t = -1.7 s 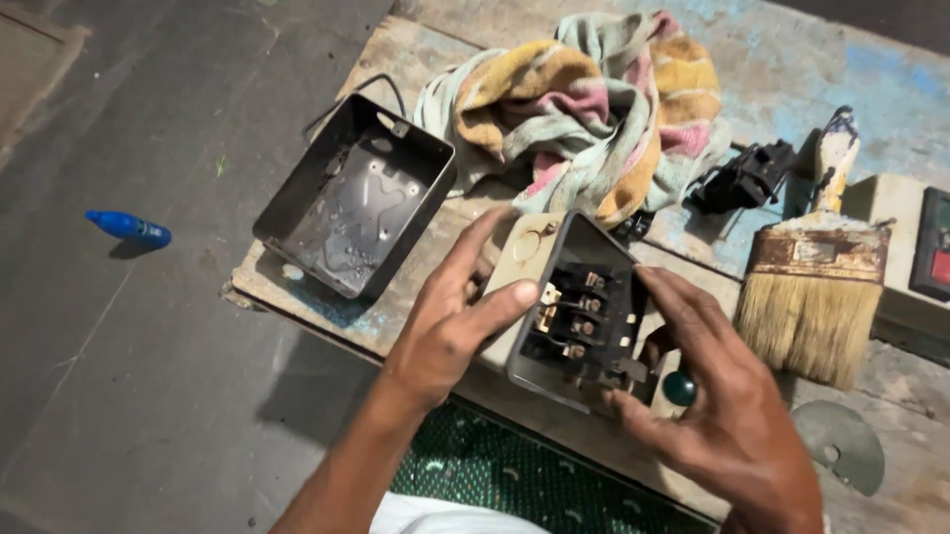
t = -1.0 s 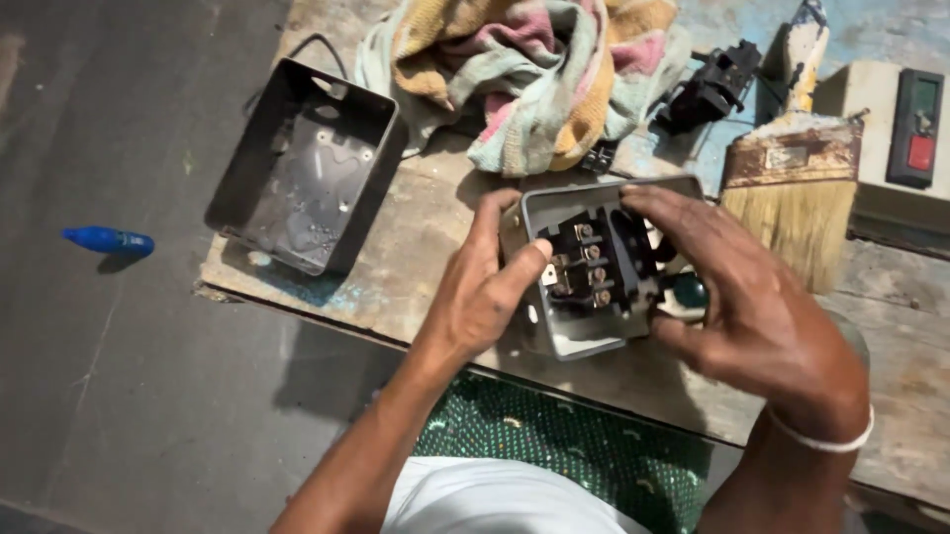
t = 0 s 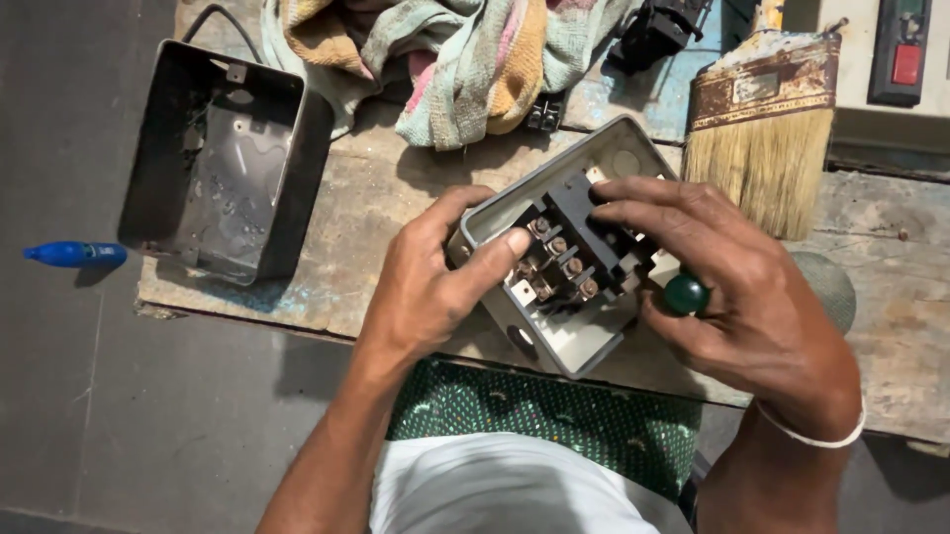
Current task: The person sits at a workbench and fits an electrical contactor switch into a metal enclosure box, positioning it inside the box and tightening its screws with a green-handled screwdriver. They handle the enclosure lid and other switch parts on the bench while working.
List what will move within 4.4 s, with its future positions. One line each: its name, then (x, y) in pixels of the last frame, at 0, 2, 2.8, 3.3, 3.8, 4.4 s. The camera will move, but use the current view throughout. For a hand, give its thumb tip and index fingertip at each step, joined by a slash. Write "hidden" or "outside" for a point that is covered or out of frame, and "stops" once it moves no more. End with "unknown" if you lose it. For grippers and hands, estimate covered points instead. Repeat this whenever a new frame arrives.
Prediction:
grey metal enclosure box: (576, 249) (554, 225) (557, 229) (550, 227) stops
black contactor switch with screw terminals: (574, 248) (554, 218) (556, 224) (550, 221) (550, 222) (544, 226)
green-handled screwdriver: (683, 294) (754, 252) (704, 230) (629, 196) (582, 162) (564, 164)
left hand: (516, 243)/(505, 204) (493, 186)/(499, 180) (496, 193)/(504, 183) (493, 192)/(501, 182) (490, 194)/(495, 181) (480, 189)/(497, 182)
right hand: (646, 290)/(605, 215) (770, 254)/(769, 258) unknown

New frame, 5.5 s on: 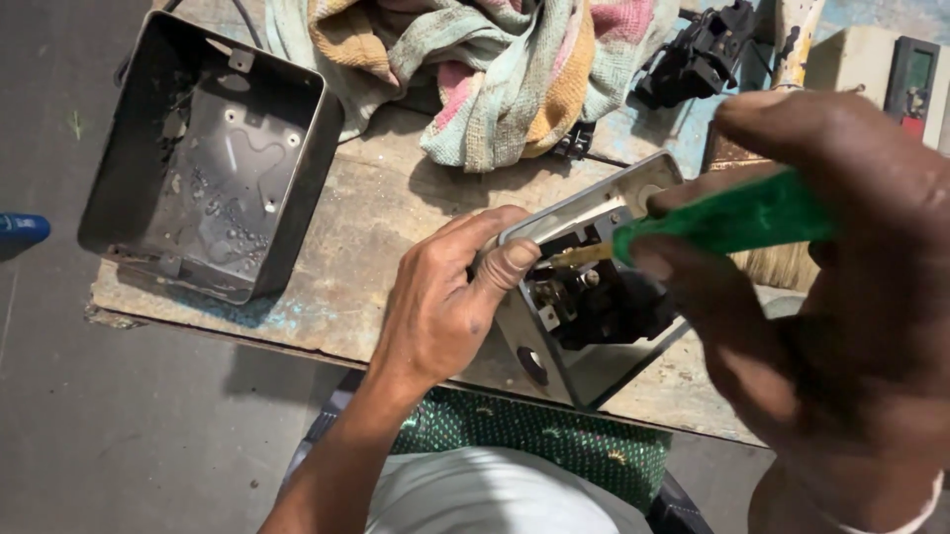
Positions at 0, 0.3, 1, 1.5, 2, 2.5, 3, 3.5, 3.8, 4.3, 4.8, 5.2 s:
green-handled screwdriver: (661, 233) (663, 240) (662, 232) (661, 226) (667, 217) (657, 227) (657, 252) (664, 270) (675, 279) (654, 248) (653, 232) (647, 230)
left hand: (539, 248)/(531, 218) (538, 245)/(533, 214) (538, 241)/(534, 217) (532, 240)/(533, 217) (540, 240)/(536, 215) (532, 237)/(530, 213) (530, 233)/(528, 222) (532, 234)/(528, 225) (540, 227)/(534, 215) (529, 215)/(529, 203) (521, 212)/(523, 196) (519, 210)/(521, 193)
right hand: (666, 251)/(758, 123) (670, 267)/(745, 120) (667, 251)/(766, 134) (651, 247)/(772, 120) (665, 233)/(794, 101) (671, 250)/(769, 123) (714, 282)/(760, 141) (668, 310)/(753, 201) (683, 310)/(800, 210) (646, 278)/(747, 150) (642, 251)/(771, 125) (638, 241)/(755, 137)

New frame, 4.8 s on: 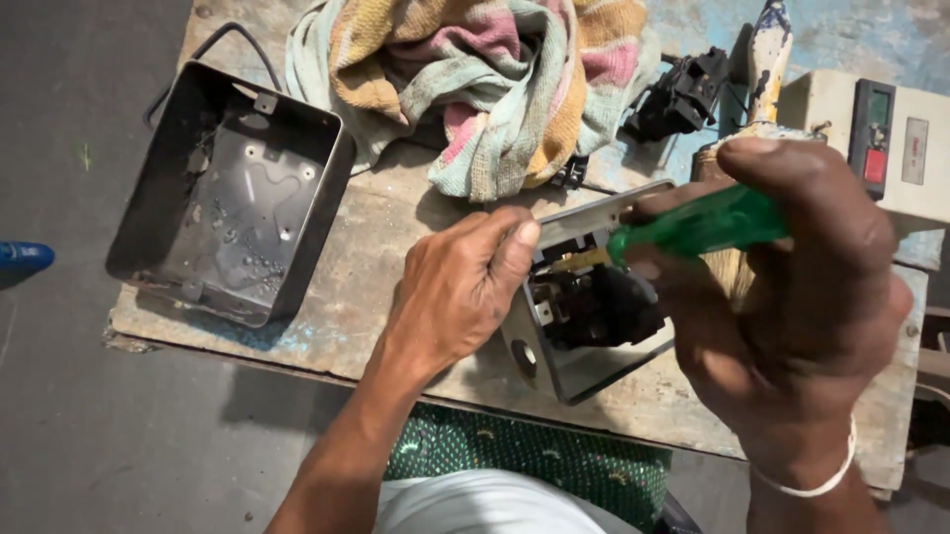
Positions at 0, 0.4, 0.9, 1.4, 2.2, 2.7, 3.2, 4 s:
grey metal enclosure box: (594, 291) (593, 289) (590, 292) (600, 294) (612, 296) (616, 294) stops
green-handled screwdriver: (650, 237) (645, 235) (632, 230) (657, 248) (786, 358) (744, 378) (732, 396) (725, 394)
left hand: (530, 227)/(529, 215) (527, 226)/(527, 213) (522, 228)/(526, 215) (527, 228)/(530, 215) (532, 233)/(533, 218) (541, 228)/(530, 238) (540, 231)/(536, 244) (549, 234)/(540, 241)
right hand: (641, 255)/(745, 146) (637, 247)/(732, 155) (629, 207)/(695, 134) (649, 239)/(736, 172) (898, 388)/(846, 322) (772, 389)/(891, 365) (741, 401)/(854, 392) (732, 398)/(822, 379)

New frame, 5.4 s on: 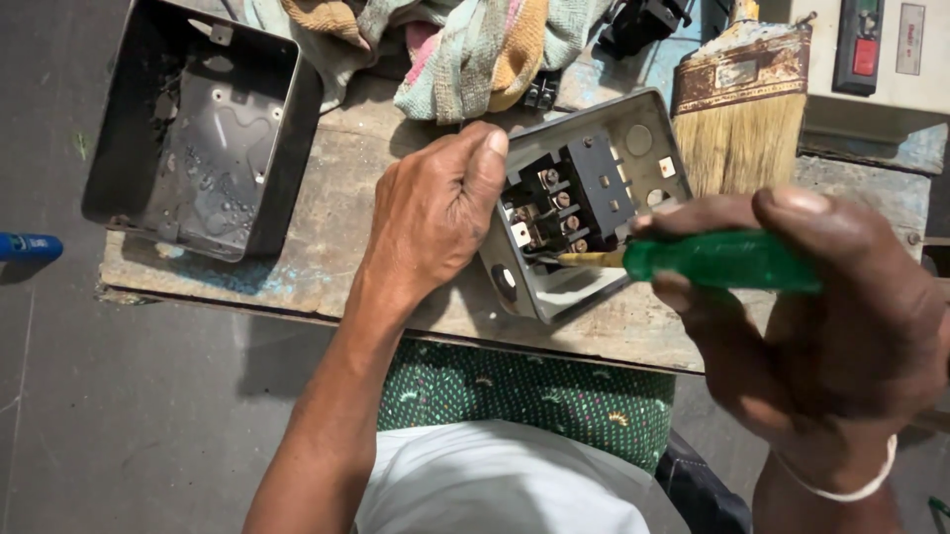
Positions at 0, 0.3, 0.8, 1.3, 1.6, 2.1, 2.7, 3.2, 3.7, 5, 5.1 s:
green-handled screwdriver: (665, 261) (666, 256) (674, 256) (670, 260) (676, 263) (669, 264) (670, 252) (665, 236) (664, 240) (644, 246) (644, 245)
left hand: (498, 137)/(502, 166) (498, 135)/(502, 161) (498, 136)/(502, 164) (496, 135)/(499, 169) (495, 137)/(501, 168) (495, 134)/(498, 167) (495, 130)/(497, 147) (492, 131)/(492, 167) (490, 125)/(489, 160) (487, 119)/(490, 144) (487, 121)/(492, 143)
right hand: (671, 287)/(738, 190) (666, 280)/(770, 192) (675, 274)/(757, 188) (668, 283)/(761, 208) (673, 272)/(788, 193) (661, 281)/(751, 209) (688, 279)/(776, 180) (686, 261)/(758, 149) (666, 273)/(745, 154) (643, 253)/(699, 148) (628, 249)/(690, 165)

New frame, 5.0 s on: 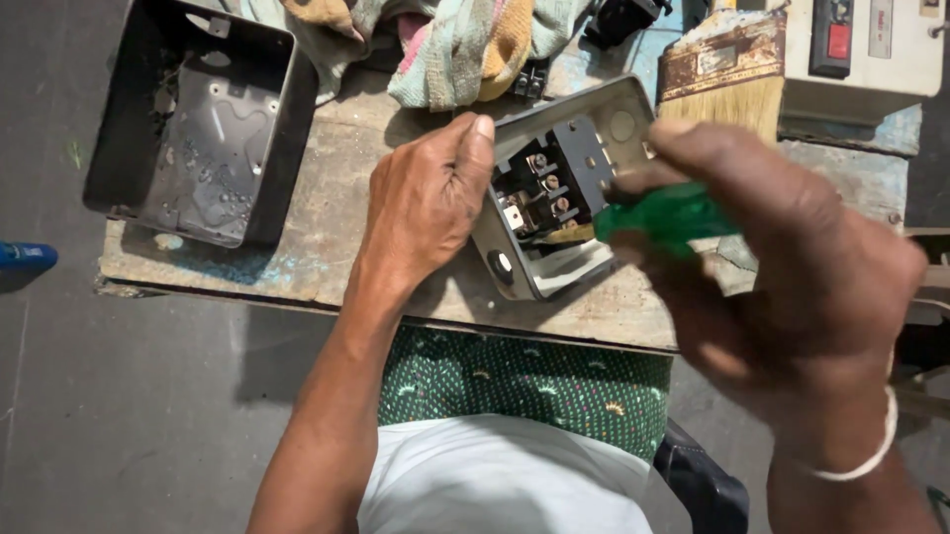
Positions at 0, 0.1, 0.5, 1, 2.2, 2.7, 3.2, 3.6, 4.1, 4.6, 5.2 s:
grey metal enclosure box: (570, 190) (570, 190) (569, 190) (572, 188) (571, 185) (574, 185) (572, 186) (570, 184) (577, 198) (579, 179) (586, 171)
black contactor switch with screw terminals: (557, 184) (557, 183) (557, 184) (559, 182) (553, 180) (551, 182) (549, 181) (545, 183) (546, 195) (522, 166) (537, 158)
green-handled screwdriver: (628, 220) (627, 217) (629, 223) (632, 225) (605, 230) (596, 233) (589, 233) (574, 233) (543, 249) (521, 259) (538, 244)
left hand: (483, 121)/(486, 149) (483, 123)/(488, 148) (483, 122)/(485, 140) (482, 120)/(482, 146) (476, 120)/(476, 155) (471, 119)/(475, 159) (471, 121)/(473, 161) (468, 125)/(473, 165) (539, 268)/(531, 208) (558, 261)/(553, 225) (564, 251)/(552, 239)
right hand: (628, 230)/(671, 124) (614, 227)/(662, 136) (614, 229)/(664, 143) (634, 235)/(661, 141) (600, 225)/(626, 167) (593, 235)/(615, 172) (579, 230)/(603, 169) (564, 236)/(557, 181) (547, 255)/(529, 194) (529, 207)/(524, 235) (539, 182)/(539, 238)

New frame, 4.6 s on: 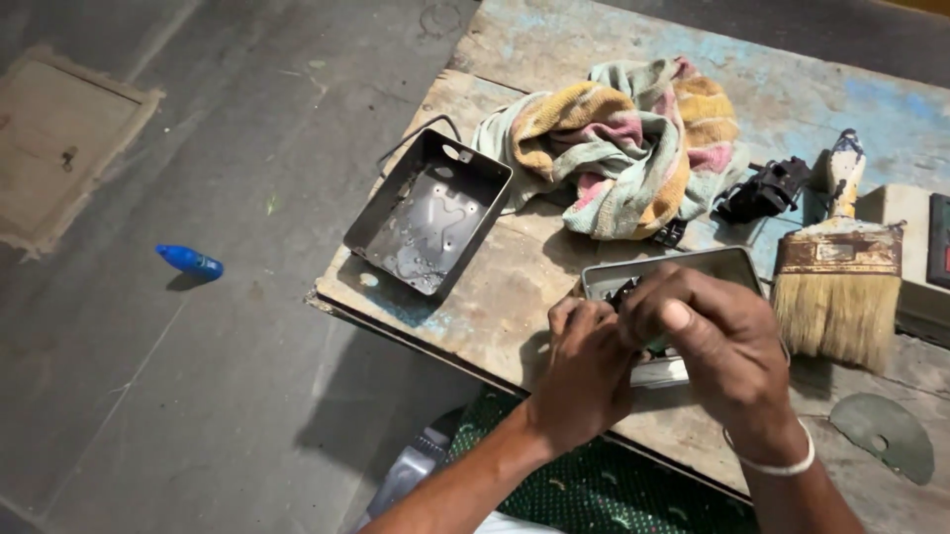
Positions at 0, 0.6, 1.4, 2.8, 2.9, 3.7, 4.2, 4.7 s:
grey metal enclosure box: (675, 314) (678, 312) (671, 323) (689, 340) (693, 341) (697, 340) (690, 332) (685, 335)
black contactor switch with screw terminals: (631, 295) (639, 293) (645, 319) (669, 344) (676, 342) (682, 340) (675, 333) (670, 337)
green-handled screwdriver: (650, 347) (672, 335) (706, 316) (742, 340) (770, 342) (716, 319) (691, 301) (674, 316)
left hand: (647, 375)/(648, 344) (648, 371)/(640, 358) (579, 309)/(595, 279) (604, 303)/(600, 284) (623, 296)/(611, 284) (635, 291)/(612, 263) (630, 284)/(608, 257) (628, 287)/(607, 260)
right hand: (668, 310)/(651, 333) (677, 297)/(658, 340) outside/(823, 269) outside/(876, 327) outside/(919, 345) (883, 332)/(831, 322) (827, 302)/(782, 300) (797, 341)/(774, 322)

